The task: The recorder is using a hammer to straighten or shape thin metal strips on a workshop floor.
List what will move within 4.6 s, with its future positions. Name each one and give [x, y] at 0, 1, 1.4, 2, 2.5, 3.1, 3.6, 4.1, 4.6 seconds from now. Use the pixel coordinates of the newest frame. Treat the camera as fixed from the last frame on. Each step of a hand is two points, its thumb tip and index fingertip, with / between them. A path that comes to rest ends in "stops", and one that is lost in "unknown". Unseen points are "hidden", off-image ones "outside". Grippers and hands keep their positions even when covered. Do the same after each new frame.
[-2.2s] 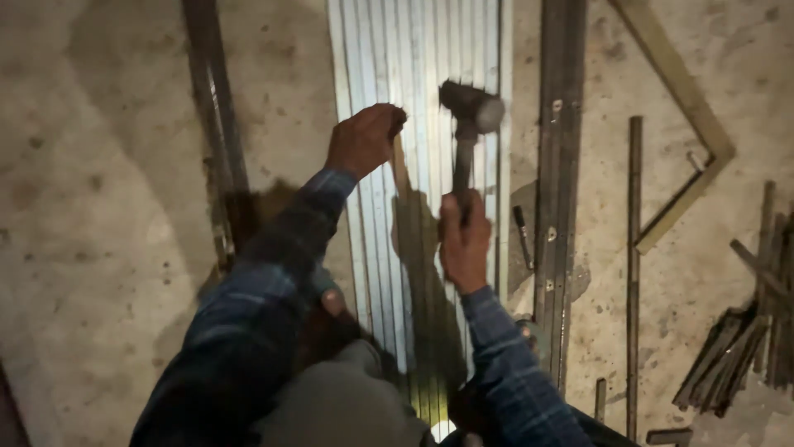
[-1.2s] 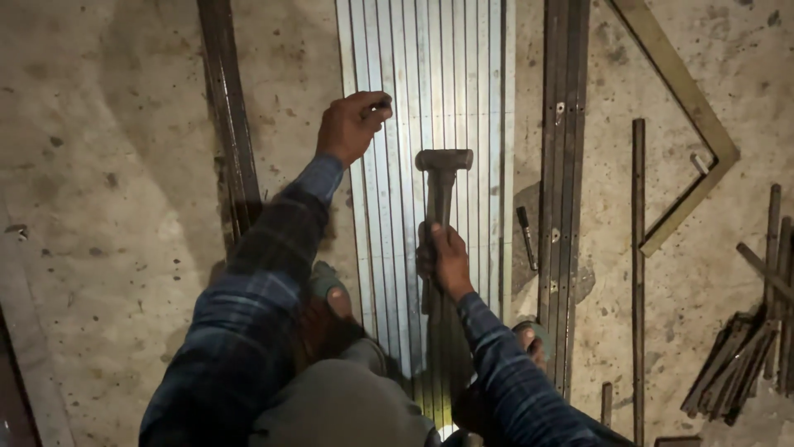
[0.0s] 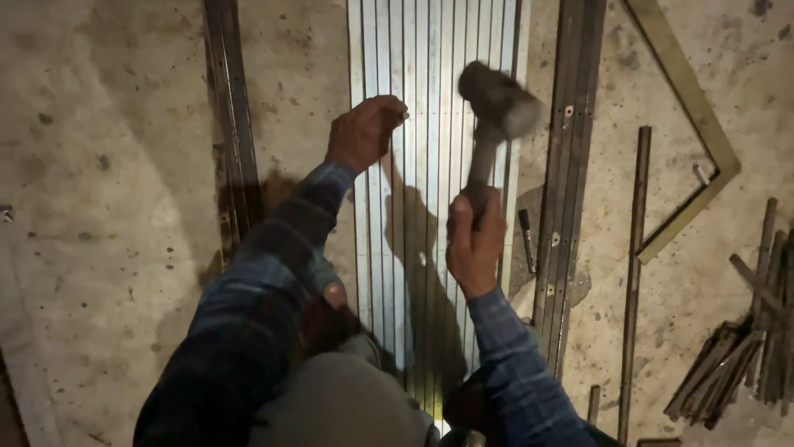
short sledge hammer: [485, 149] [451, 195] [449, 194] [449, 194] [484, 176] [453, 191] [454, 191] [452, 189] [462, 147]
small metal punch: [399, 117] [377, 99] [377, 99] [379, 102] [390, 112] [377, 106] [382, 98] [381, 100] [389, 118]
left hand: [397, 120]/[401, 114] [388, 105]/[386, 93] [387, 106]/[385, 95] [386, 107]/[384, 95] [388, 113]/[388, 109] [389, 113]/[384, 102] [391, 104]/[389, 99] [390, 106]/[387, 99] [388, 118]/[389, 113]
right hand: [454, 199]/[455, 204] [444, 220]/[435, 226] [443, 220]/[433, 227] [442, 220]/[435, 230] [456, 207]/[459, 190] [448, 222]/[441, 233] [449, 218]/[442, 227] [448, 217]/[441, 224] [445, 201]/[445, 207]

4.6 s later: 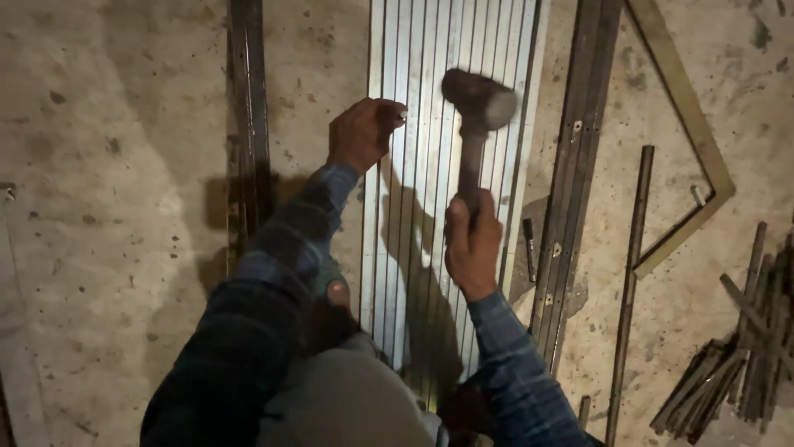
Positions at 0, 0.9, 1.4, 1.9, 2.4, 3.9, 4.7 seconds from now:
short sledge hammer: [471, 149] [439, 196] stops
small metal punch: [398, 117] [376, 96] [379, 94] [379, 95] [380, 97] [357, 99] [358, 98]
left hand: [398, 117]/[399, 112] [388, 100]/[384, 88] [389, 100]/[385, 91] [389, 101]/[385, 92] [386, 103]/[385, 92] [369, 104]/[367, 95] [371, 102]/[366, 96]
right hand: [452, 201]/[450, 207] [438, 224]/[430, 233] [438, 221]/[430, 232] [438, 220]/[430, 231] [439, 217]/[432, 225] [435, 225]/[422, 229] [435, 221]/[424, 230]

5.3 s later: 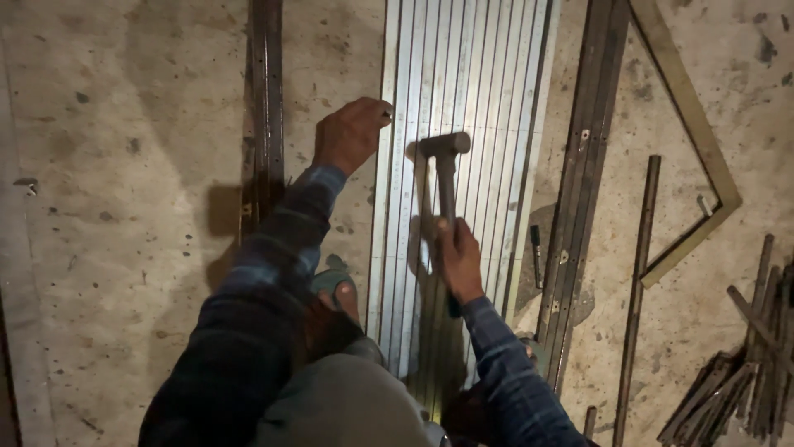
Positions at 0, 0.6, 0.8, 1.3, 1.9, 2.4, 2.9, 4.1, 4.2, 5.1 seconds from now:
short sledge hammer: [447, 191] [431, 178] [435, 196] [467, 77] [458, 73] [495, 28] [476, 32] [466, 0] outside [462, 5]
small metal punch: [385, 115] [365, 113] [353, 88] outside outside outside outside outside stops
left hand: [385, 118]/[386, 110] [374, 114]/[369, 102] [364, 91]/[360, 79] [432, 7]/outside outside outside outside outside outside outside
right hand: [442, 223]/[445, 223] [427, 205]/[428, 218] [425, 224]/[424, 235] [441, 137]/[476, 105] [433, 109]/[470, 92] [518, 65]/[523, 50] [490, 61]/[492, 31] [452, 32]/[476, 31] stops

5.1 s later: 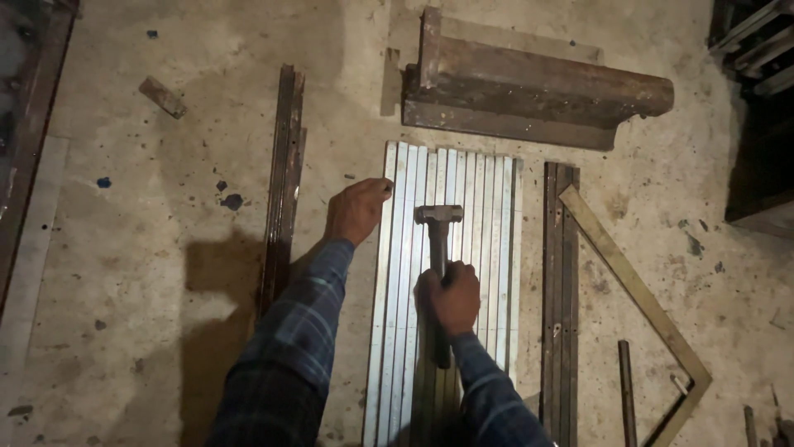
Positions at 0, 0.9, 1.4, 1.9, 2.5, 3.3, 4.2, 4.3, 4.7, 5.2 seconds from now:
short sledge hammer: [438, 252] [441, 233] [445, 260] [445, 261] [454, 231] [449, 265] stops
small metal punch: [385, 189] [382, 183] [394, 180] [396, 180] [402, 188] [396, 179] stops
left hand: [385, 193]/[389, 186] [383, 187]/[384, 180] [402, 185]/[398, 176] [398, 186]/[397, 181] [397, 191]/[403, 187] [404, 185]/[402, 177] [398, 184]/[396, 178] stops
right hand: [431, 270]/[449, 269] [429, 260]/[433, 271] [438, 278]/[433, 287] [436, 275]/[427, 285] [447, 255]/[444, 270] [442, 281]/[432, 290] stops

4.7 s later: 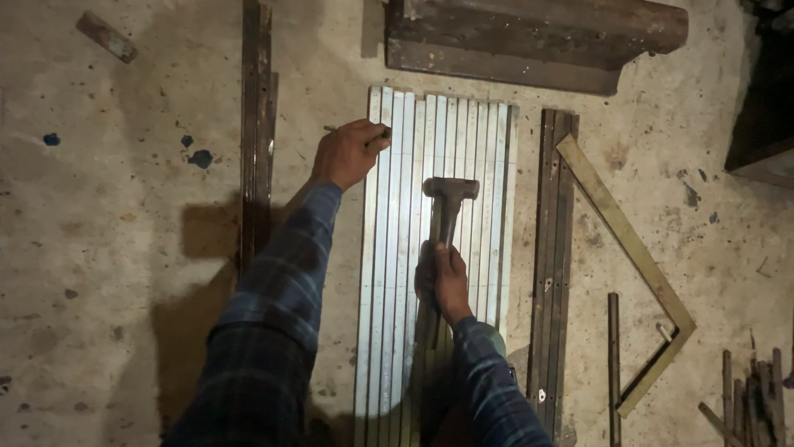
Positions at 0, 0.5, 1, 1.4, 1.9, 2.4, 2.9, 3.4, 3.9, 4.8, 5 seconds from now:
short sledge hammer: [447, 228] [447, 228] [446, 227] [497, 138] [456, 210] [453, 231] [452, 228] [451, 228] [452, 228] [433, 186] [454, 196]
small metal punch: [378, 135] [380, 138] [390, 140] [391, 136] [384, 137] [385, 139] [397, 143] [397, 143] [398, 143] [401, 149] [393, 138]
left hand: [388, 142]/[384, 135] [387, 144]/[385, 137] [388, 146]/[390, 137] [388, 141]/[393, 138] [392, 141]/[388, 134] [394, 146]/[392, 139] [402, 149]/[402, 143] [399, 148]/[399, 144] [398, 149]/[398, 145] [392, 156]/[402, 151] [395, 142]/[395, 136]
right hand: [441, 245]/[431, 253] [442, 245]/[429, 251] [441, 243]/[431, 249] [460, 172]/[458, 183] [446, 232]/[445, 245] [443, 251]/[443, 257] [442, 248]/[444, 255] [441, 249]/[444, 255] [442, 248]/[443, 255] [432, 215]/[441, 218] [440, 229]/[439, 242]

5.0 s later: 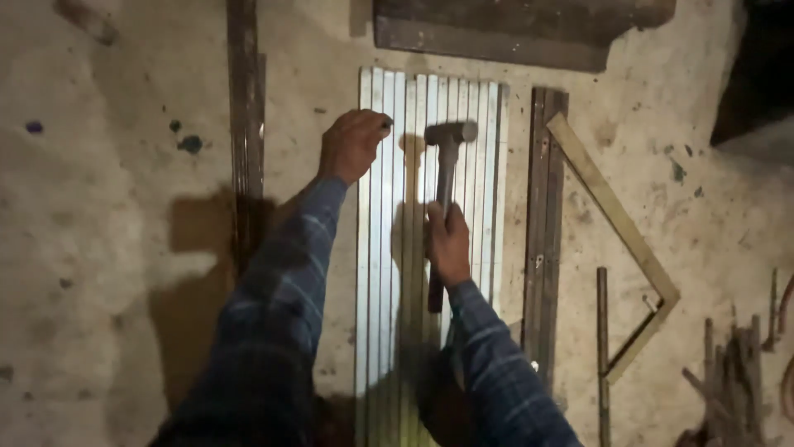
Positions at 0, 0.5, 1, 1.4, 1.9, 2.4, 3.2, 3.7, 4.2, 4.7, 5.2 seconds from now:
short sledge hammer: [445, 180] [452, 224] [451, 224] [452, 224] [452, 219] [441, 170] [452, 223] [454, 224] [455, 222] [454, 221] [437, 176]
small metal punch: [383, 125] [392, 134] [391, 134] [393, 133] [398, 139] [400, 140] [398, 139] [398, 138] [397, 137] [400, 144] [407, 142]
left hand: [385, 130]/[385, 124] [399, 140]/[398, 131] [399, 139]/[396, 132] [400, 140]/[397, 133] [399, 141]/[401, 140] [397, 144]/[401, 136] [405, 146]/[404, 139] [406, 144]/[404, 138] [405, 144]/[403, 137] [407, 150]/[402, 145] [407, 143]/[411, 142]
right hand: [433, 213]/[433, 227] [444, 243]/[436, 249] [444, 244]/[436, 249] [445, 243]/[437, 252] [444, 236]/[442, 246] [430, 200]/[439, 209] [442, 243]/[435, 252] [444, 242]/[437, 250] [443, 241]/[438, 249] [443, 241]/[443, 254] [438, 207]/[447, 208]

